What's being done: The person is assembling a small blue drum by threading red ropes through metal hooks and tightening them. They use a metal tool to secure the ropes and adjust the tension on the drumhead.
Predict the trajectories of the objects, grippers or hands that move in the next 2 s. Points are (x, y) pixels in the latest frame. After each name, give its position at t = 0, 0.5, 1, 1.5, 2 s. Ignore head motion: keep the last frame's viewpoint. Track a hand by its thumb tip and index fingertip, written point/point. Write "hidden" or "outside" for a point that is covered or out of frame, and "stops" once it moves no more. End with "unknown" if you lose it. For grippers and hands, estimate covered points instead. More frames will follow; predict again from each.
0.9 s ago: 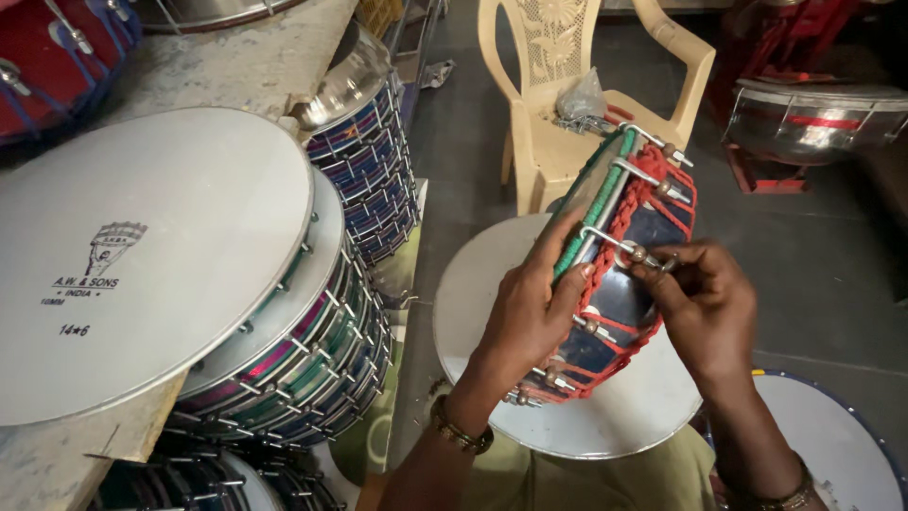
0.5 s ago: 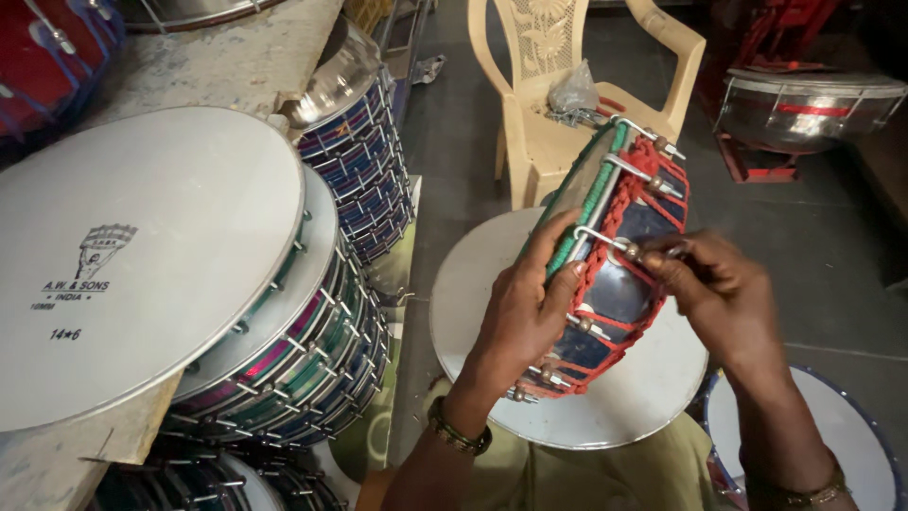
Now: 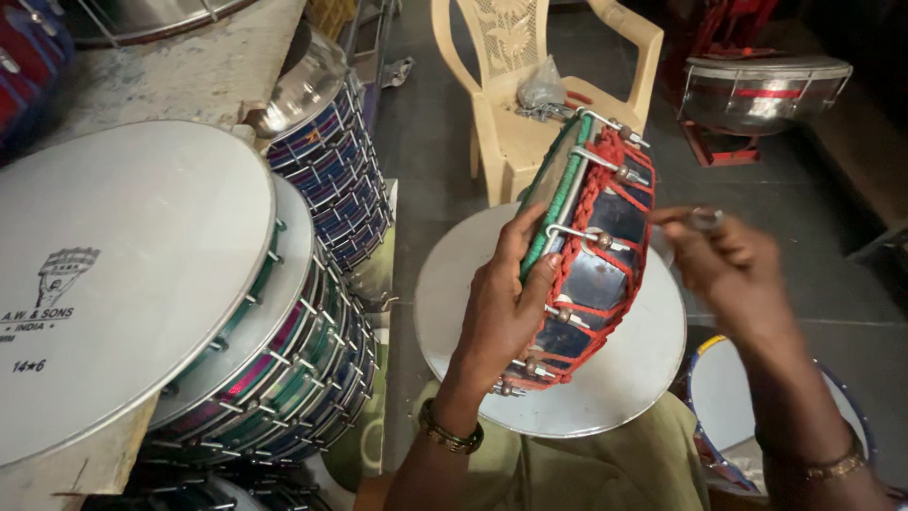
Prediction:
small blue drum with red ropes: (585, 255) (583, 259) (591, 259) (560, 253) (509, 237)
small metal tuning key: (698, 219) (650, 252) (658, 256) (619, 225) (558, 172)
left hand: (551, 257)/(538, 204) (555, 258)/(548, 207) (570, 254)/(560, 224) (521, 239)/(512, 192) (464, 211)/(450, 153)
right hand: (674, 235)/(663, 231) (631, 261)/(632, 243) (634, 262)/(642, 249) (585, 235)/(592, 227) (521, 187)/(528, 180)

